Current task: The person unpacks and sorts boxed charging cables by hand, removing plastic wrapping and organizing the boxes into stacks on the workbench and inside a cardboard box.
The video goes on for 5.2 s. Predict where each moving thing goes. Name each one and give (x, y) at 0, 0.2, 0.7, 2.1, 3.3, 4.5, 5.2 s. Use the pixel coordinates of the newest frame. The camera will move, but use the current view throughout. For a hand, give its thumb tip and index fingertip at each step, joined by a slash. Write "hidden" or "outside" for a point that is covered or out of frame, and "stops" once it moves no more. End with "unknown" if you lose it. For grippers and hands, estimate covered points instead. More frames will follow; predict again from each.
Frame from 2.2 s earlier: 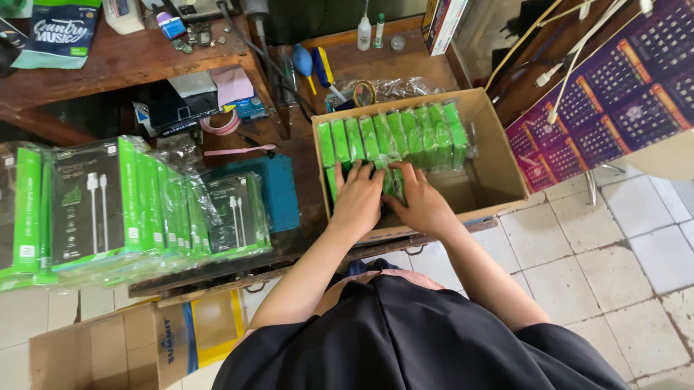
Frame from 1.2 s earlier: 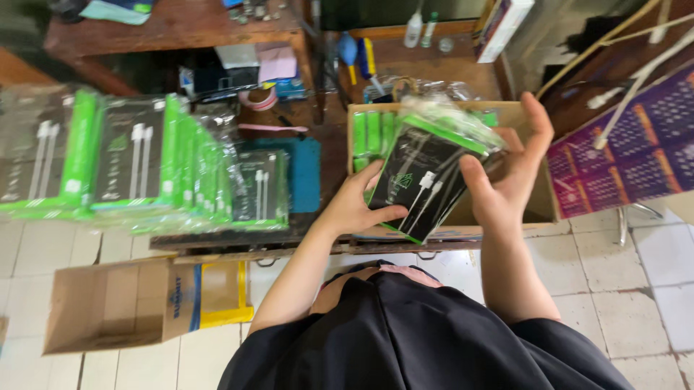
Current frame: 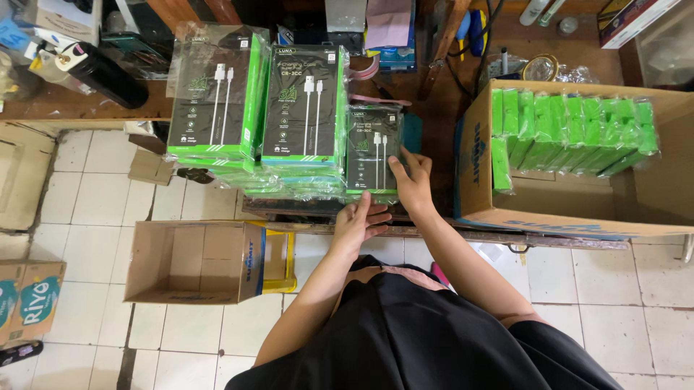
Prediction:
green-black cable box: (500, 165) (500, 165) (500, 165) (518, 148) (381, 147) (371, 134) (371, 134)
bunch of green-black cable boxes: (635, 130) (635, 130) (635, 130) (635, 130) (635, 130) (658, 119) outside
left hand: (366, 194)/(376, 203) (363, 194)/(375, 202) (447, 199)/(446, 188) (512, 153)/(503, 136) (404, 200)/(397, 224) (634, 135)/(648, 117) outside
right hand: (393, 159)/(402, 148) (390, 161)/(396, 148) (458, 162)/(459, 142) (564, 110)/(593, 87) (400, 146)/(422, 128) (651, 134)/(682, 123) outside

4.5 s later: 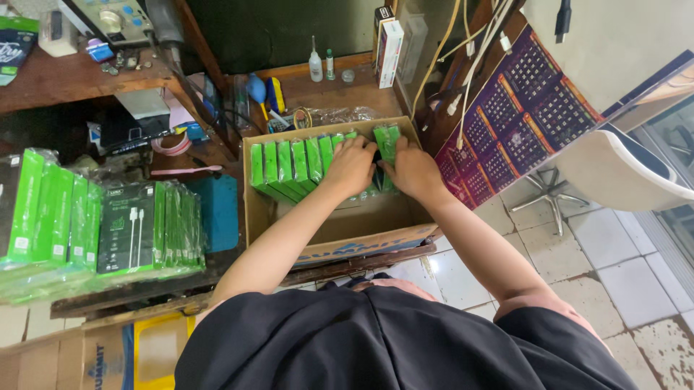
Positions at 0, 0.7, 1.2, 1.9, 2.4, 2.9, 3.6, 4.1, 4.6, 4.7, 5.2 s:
bunch of green-black cable boxes: (388, 149) (387, 148) (231, 161) (145, 209) (136, 217) (134, 220) (116, 216) stops
bunch of green-black cable boxes: (344, 144) (344, 144) (344, 144) (344, 144) (344, 144) (344, 144) (344, 144) (371, 141) (380, 137) (376, 132) (236, 143)
left hand: (368, 168)/(373, 151) (372, 155)/(355, 114) (226, 192)/(221, 149) (115, 265)/(109, 253) (111, 274)/(114, 278) (111, 280)/(104, 290) (255, 207)/(250, 195) (351, 165)/(358, 148) (360, 156)/(357, 131) (353, 153)/(341, 113) (192, 172)/(208, 146)
right hand: (381, 164)/(401, 149) (384, 156)/(415, 124) (206, 171)/(224, 110) (152, 207)/(156, 203) (124, 223)/(148, 213) (113, 231)/(142, 200) (277, 179)/(269, 166) (365, 163)/(373, 151) (369, 146)/(388, 119) (364, 133)/(388, 112) (209, 126)/(228, 76)

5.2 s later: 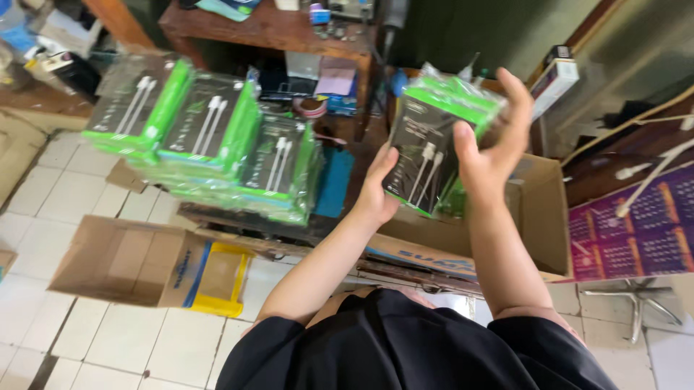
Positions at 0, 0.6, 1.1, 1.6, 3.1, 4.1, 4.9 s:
bunch of green-black cable boxes: (439, 143) (323, 132) (300, 141) (292, 148) (281, 147) stops
bunch of green-black cable boxes: (469, 176) (469, 176) (469, 176) (469, 176) (472, 165) (523, 175) (377, 158)
left hand: (393, 154)/(405, 134) (313, 180)/(305, 167) (269, 194)/(256, 186) (259, 193)/(239, 200) (448, 201)/(466, 173) (517, 199)/(501, 143) (344, 199)/(335, 176)
right hand: (461, 126)/(504, 89) (334, 136)/(330, 131) (305, 144)/(308, 133) (300, 154)/(316, 128) (475, 189)/(475, 173) (540, 182)/(578, 157) (364, 189)/(378, 165)

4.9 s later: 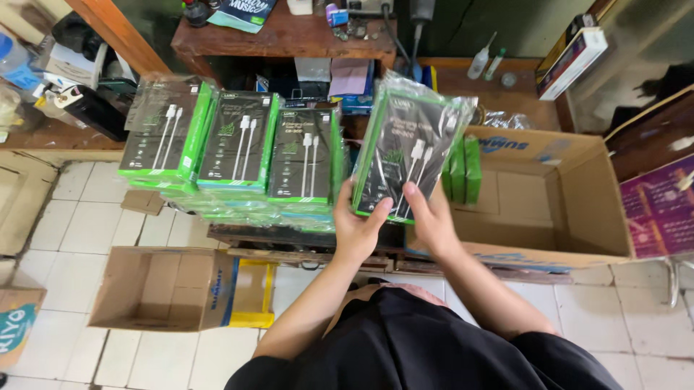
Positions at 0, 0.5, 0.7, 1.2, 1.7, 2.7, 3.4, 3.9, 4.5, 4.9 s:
bunch of green-black cable boxes: (407, 152) (395, 196) (392, 205) (381, 198) (375, 193) (373, 186) stops
bunch of green-black cable boxes: (464, 169) (464, 169) (464, 169) (464, 169) (464, 169) (516, 144) (552, 113) (435, 190) (427, 198) (385, 210)
left hand: (388, 201)/(373, 178) (384, 239)/(381, 222) (376, 243)/(382, 236) (376, 225)/(377, 228) (369, 235)/(371, 237) (493, 180)/(507, 157) (523, 156)/(481, 115) (398, 241)/(403, 209) (402, 259)/(359, 216) (394, 247)/(405, 225)
right hand: (406, 188)/(415, 161) (400, 232)/(411, 207) (388, 249)/(408, 220) (386, 219)/(397, 208) (383, 219)/(407, 205) (506, 173)/(521, 147) (592, 125)/(645, 82) (472, 164)/(481, 129) (418, 234)/(460, 205) (384, 264)/(403, 222)

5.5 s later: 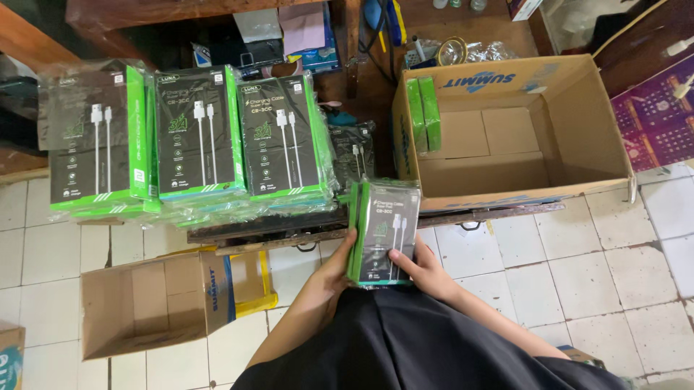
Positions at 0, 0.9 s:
bunch of green-black cable boxes: (384, 233) (368, 166)
left hand: (352, 229)/(380, 235) (364, 197)/(360, 200)
right hand: (393, 253)/(392, 230) (387, 203)/(391, 192)

